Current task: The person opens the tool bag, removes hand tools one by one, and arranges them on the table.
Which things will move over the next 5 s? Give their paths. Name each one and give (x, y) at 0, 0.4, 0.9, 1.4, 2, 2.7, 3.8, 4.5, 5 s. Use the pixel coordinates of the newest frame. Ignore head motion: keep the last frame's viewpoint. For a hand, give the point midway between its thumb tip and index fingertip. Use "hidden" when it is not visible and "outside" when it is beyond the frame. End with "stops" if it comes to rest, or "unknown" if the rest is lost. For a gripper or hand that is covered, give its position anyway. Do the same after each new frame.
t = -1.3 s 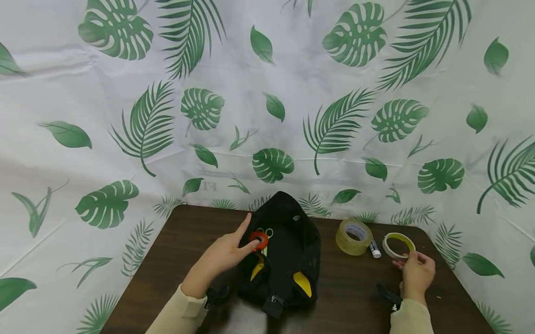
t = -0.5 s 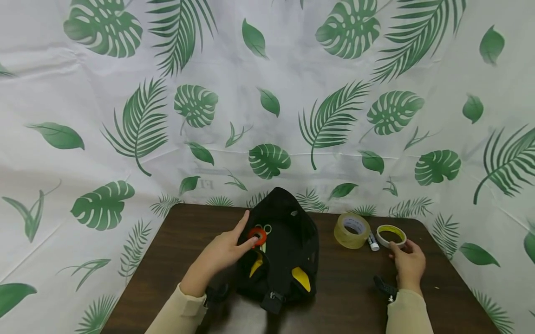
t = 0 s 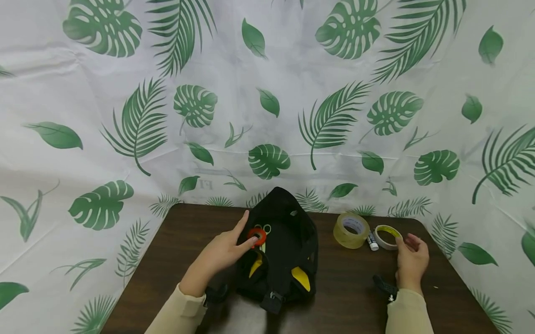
orange tape roll: (257, 237) (257, 237) (257, 237) (257, 237) (257, 237) (257, 237) (260, 239) (265, 240) (272, 233)
right hand: (404, 235) (394, 228) (366, 221) (330, 215) (277, 237) (262, 231) (260, 239) (266, 236) (274, 227)

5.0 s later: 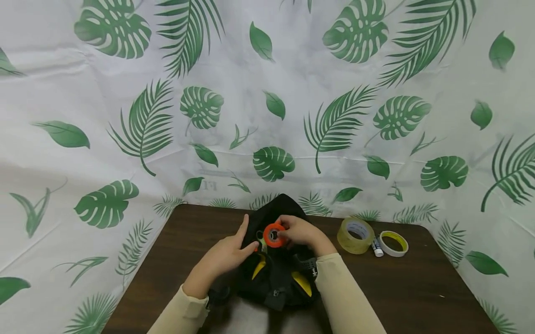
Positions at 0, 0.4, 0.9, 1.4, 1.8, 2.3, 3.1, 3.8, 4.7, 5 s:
orange tape roll: (275, 236) (290, 232) (334, 232) (357, 269) stops
right hand: (278, 230) (294, 223) (344, 227) (365, 262) (361, 265) (364, 268) (367, 263) (351, 243) (289, 226) (277, 226)

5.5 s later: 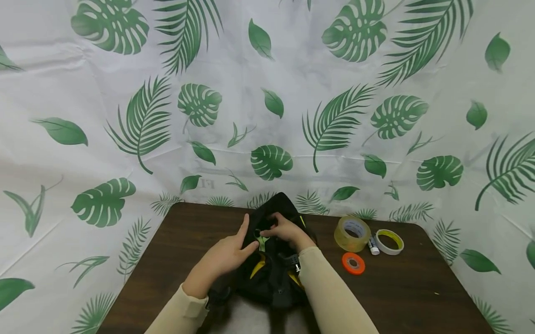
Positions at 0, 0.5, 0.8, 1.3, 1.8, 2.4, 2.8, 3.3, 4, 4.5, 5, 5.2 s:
light green scissors: (262, 241) (262, 240) (264, 241) (268, 241) (275, 233) (282, 224) (313, 215) (348, 242) (384, 265) (380, 275) stops
right hand: (267, 226) (265, 237) (268, 242) (271, 240) (275, 232) (284, 227) (312, 220) (348, 245) (384, 268) (383, 278) (385, 275) (387, 273)

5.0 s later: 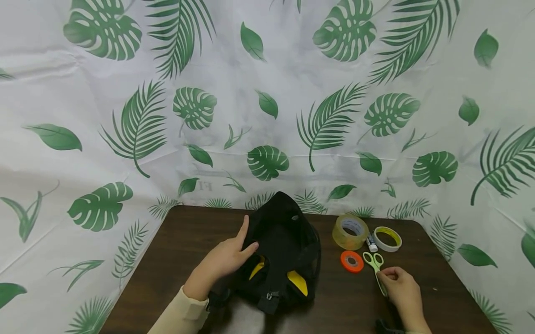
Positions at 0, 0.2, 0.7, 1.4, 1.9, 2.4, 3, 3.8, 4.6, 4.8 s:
right hand: (383, 273) (385, 270) (400, 258) (357, 231) (305, 224) (275, 220) (262, 238) (263, 237) (268, 245) (273, 253)

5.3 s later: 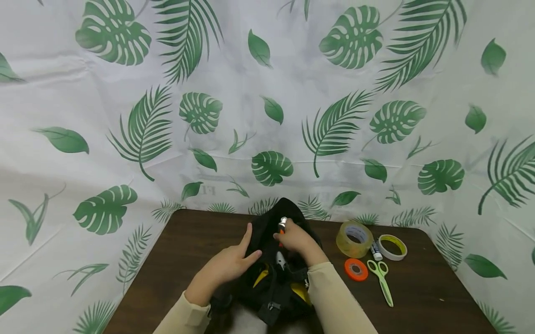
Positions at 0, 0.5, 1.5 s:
black and orange utility knife: (282, 242) (309, 224) hidden
right hand: (284, 226) (306, 206) unknown

